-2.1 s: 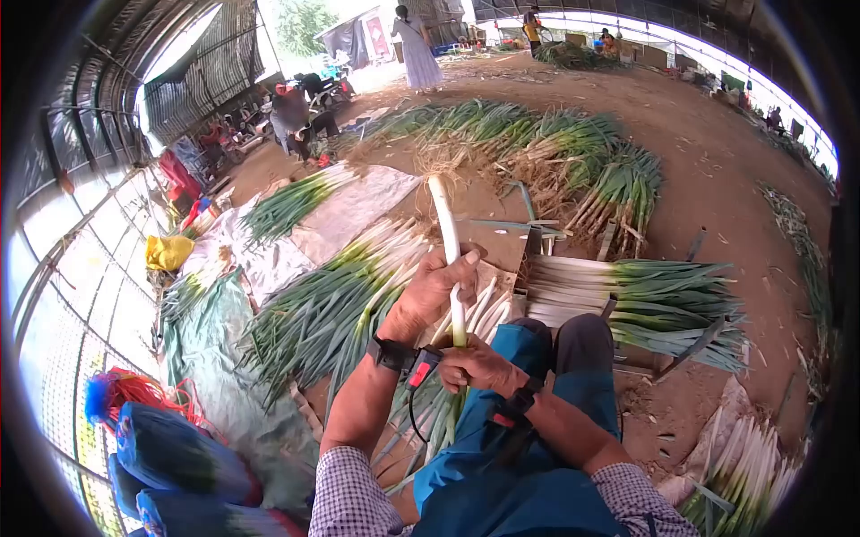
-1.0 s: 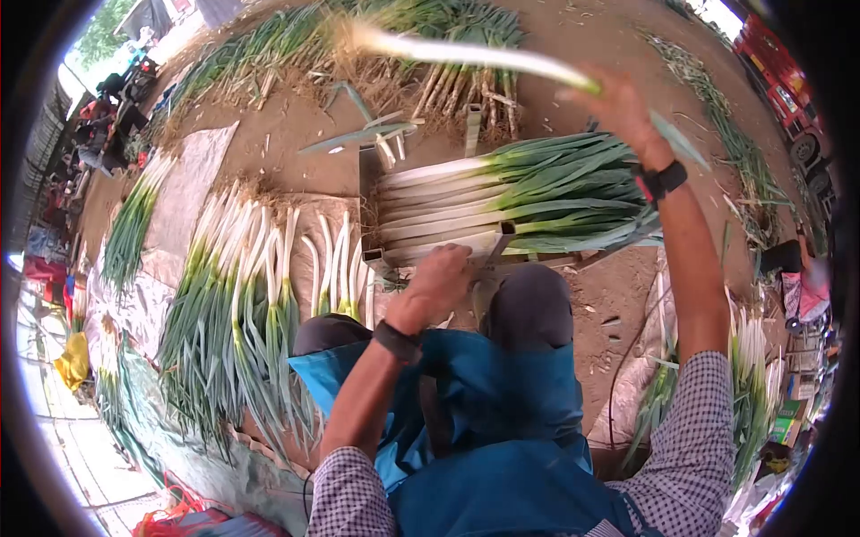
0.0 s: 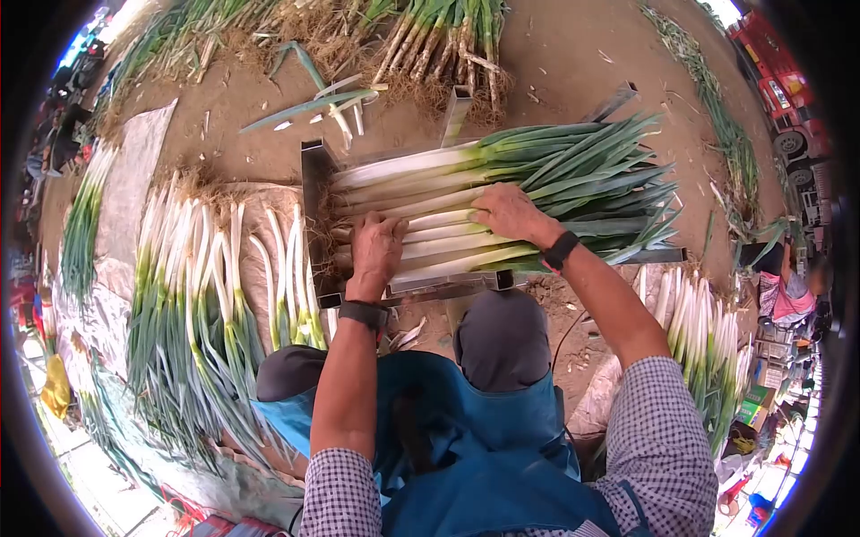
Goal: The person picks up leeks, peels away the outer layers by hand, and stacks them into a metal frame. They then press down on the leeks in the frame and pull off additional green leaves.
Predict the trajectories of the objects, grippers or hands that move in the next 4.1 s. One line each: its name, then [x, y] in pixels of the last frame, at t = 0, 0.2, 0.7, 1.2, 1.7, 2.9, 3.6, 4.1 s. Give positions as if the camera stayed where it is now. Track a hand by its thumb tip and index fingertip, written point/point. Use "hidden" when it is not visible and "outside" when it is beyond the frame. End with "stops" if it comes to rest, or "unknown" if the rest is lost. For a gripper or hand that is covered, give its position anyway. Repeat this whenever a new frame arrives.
long white leek with roots: [470, 215] [460, 228] [457, 230] [457, 230] [457, 230] hidden hidden hidden
slightly bent white leek: hidden hidden hidden [287, 304] [268, 300] [191, 382] hidden [493, 166]
left hand: [404, 227]/[400, 222] [403, 225]/[400, 226] [253, 232]/[252, 211] [305, 301]/[298, 304] [278, 306]/[264, 300] [216, 387]/[183, 344] [366, 338]/[368, 310] [412, 242]/[400, 221]
right hand: [473, 215]/[483, 211] [464, 232]/[469, 206] [468, 237]/[466, 203] [467, 234]/[463, 201] [470, 234]/[462, 200] [343, 401]/[308, 336] unknown

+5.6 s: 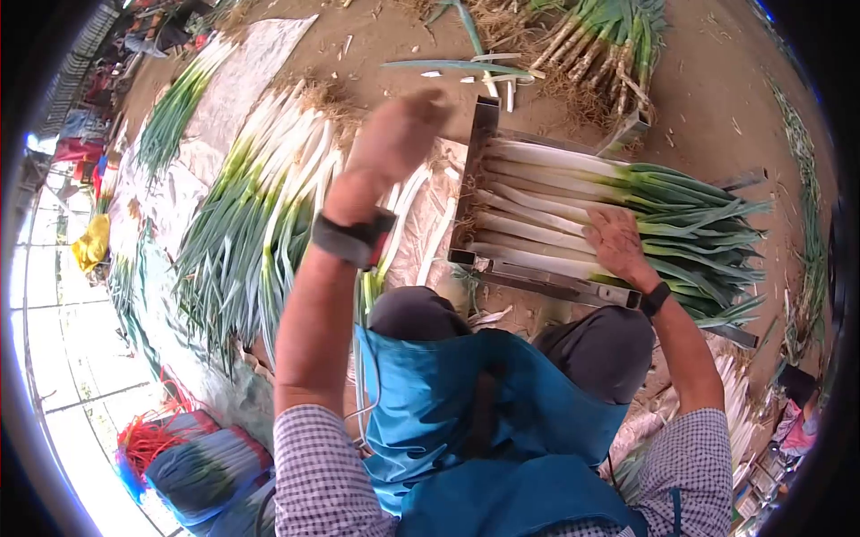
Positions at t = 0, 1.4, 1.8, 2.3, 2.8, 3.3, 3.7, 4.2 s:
small bunch of peeled leeks: hidden [398, 247] [368, 222] [359, 232] [374, 394] [316, 496] [303, 459] hidden
left hand: [449, 112]/[440, 102] [413, 246]/[403, 238] [382, 242]/[374, 240] [394, 259]/[351, 223] [274, 456]/[162, 330] [211, 473]/[238, 436] [188, 467]/[173, 462] unknown
right hand: [589, 231]/[591, 210] [585, 229]/[588, 204] [588, 235]/[591, 215] [492, 387]/[548, 244] [312, 389]/[332, 319] [287, 475]/[312, 464] [290, 442]/[289, 397] unknown

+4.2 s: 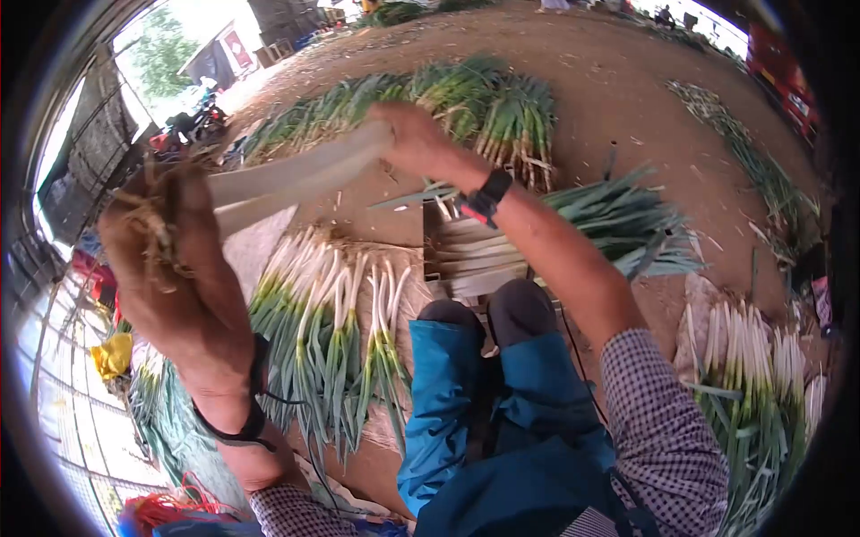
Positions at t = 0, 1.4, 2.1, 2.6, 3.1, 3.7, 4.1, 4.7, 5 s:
small bunch of peeled leeks: [365, 144] [535, 232] [532, 242] [534, 241] [534, 241] [534, 241] [534, 241] [534, 241] [528, 229]
long green leek leaf: hidden [614, 215] [614, 215] [614, 215] [615, 216] [616, 218] [643, 199] [519, 176] [468, 171]
left hand: [186, 185]/[164, 169] [484, 245]/[476, 244] [484, 234]/[477, 236] [478, 238]/[474, 238] stops
right hand: [371, 135]/[372, 128] [530, 216]/[529, 215] [520, 228]/[526, 228] [556, 204]/[558, 202] [567, 205]/[574, 206] [588, 183]/[591, 192] [608, 140]/[618, 148] [555, 40]/[556, 42] [523, 213]/[524, 206]

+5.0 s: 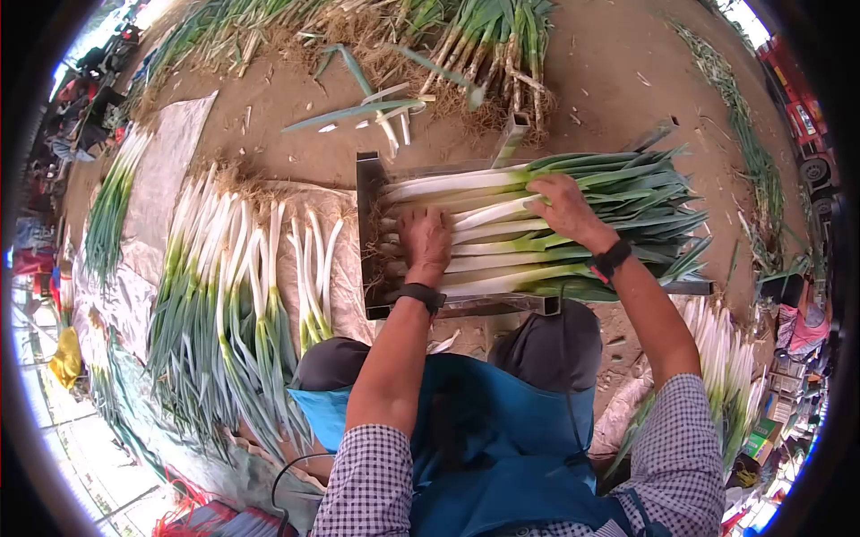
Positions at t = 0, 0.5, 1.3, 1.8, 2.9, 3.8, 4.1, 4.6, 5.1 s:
bunch of three leeks: hidden hidden hidden hidden [311, 312] [311, 312] [311, 312] [307, 308] [237, 339]
left hand: [444, 214]/[438, 214] [444, 217]/[436, 221] [441, 221]/[437, 194] [441, 219]/[435, 191] [440, 215]/[425, 189] [259, 245]/[254, 234] [292, 327]/[289, 328] [316, 304]/[303, 304] [253, 352]/[245, 343]
right hand: [531, 201]/[533, 187] [522, 233]/[528, 215] [516, 248]/[520, 209] [524, 192]/[525, 177] [564, 158]/[562, 148] [498, 248]/[493, 208] [494, 247]/[490, 206] [490, 248]/[490, 206] [504, 222]/[501, 190]

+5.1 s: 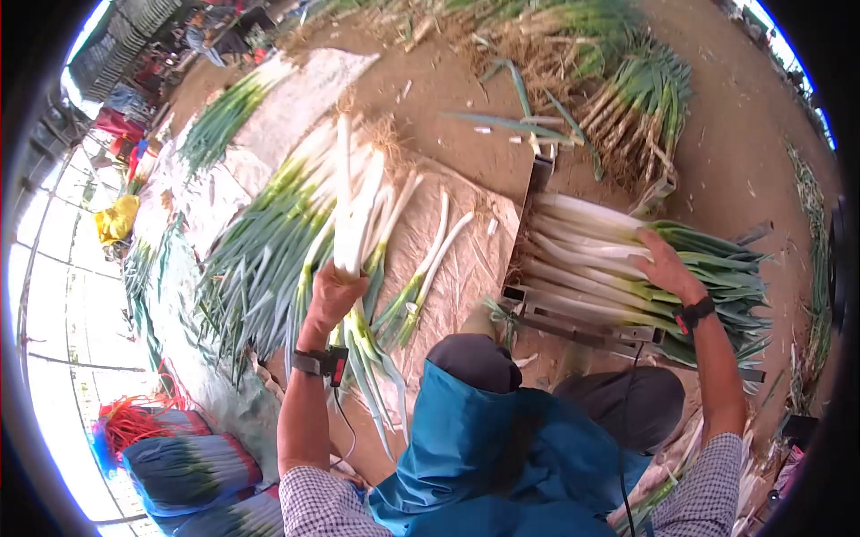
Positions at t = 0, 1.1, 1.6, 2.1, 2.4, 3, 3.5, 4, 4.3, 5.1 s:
bunch of three leeks: [347, 266] [438, 384] [384, 440] [384, 468] [378, 458] [350, 464] hidden hidden [776, 244] [622, 231]
left hand: [365, 282]/[361, 270] [437, 430]/[442, 400] [319, 399]/[361, 365] [310, 445]/[353, 418] [335, 465]/[365, 448] [287, 454]/[315, 447] unknown
right hand: [636, 258]/[639, 233] [433, 374]/[412, 353] [368, 426]/[354, 397] [367, 455]/[339, 396] [369, 455]/[351, 417] [333, 451]/[337, 392] outside/[314, 520] unknown

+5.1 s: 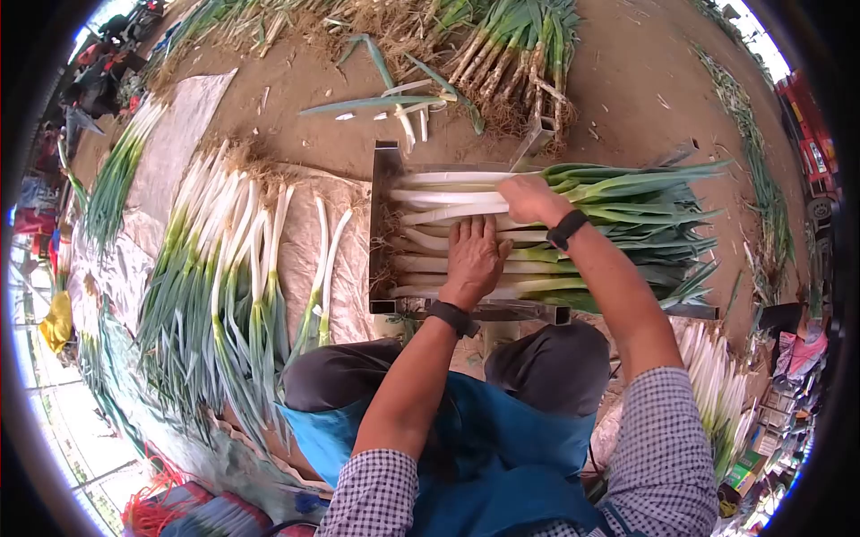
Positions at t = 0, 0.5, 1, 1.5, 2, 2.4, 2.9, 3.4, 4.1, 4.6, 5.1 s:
bunch of three leeks: [504, 193] [517, 201] [515, 198] [522, 211] [538, 213] [516, 211] [526, 210] [545, 208] stops
single peeled leek: hidden hidden hidden hidden hidden hidden hidden [629, 201] [588, 184] [542, 184] [556, 187]
left hand: [507, 243]/[490, 212] [478, 203]/[473, 188] [471, 191]/[462, 181] [480, 222]/[477, 218] [479, 220]/[466, 197] [446, 211]/[448, 190] [450, 212]/[448, 186] [461, 214]/[447, 197] [483, 212]/[468, 199] stops
right hand: [513, 205]/[507, 200] [520, 204]/[517, 194] [511, 203]/[519, 195] [522, 230]/[530, 228] [540, 212]/[548, 207] [518, 203]/[526, 204] [527, 240]/[532, 228] [645, 215]/[643, 199] [599, 187]/[598, 179] [534, 189]/[537, 181] [572, 194]/[573, 192]

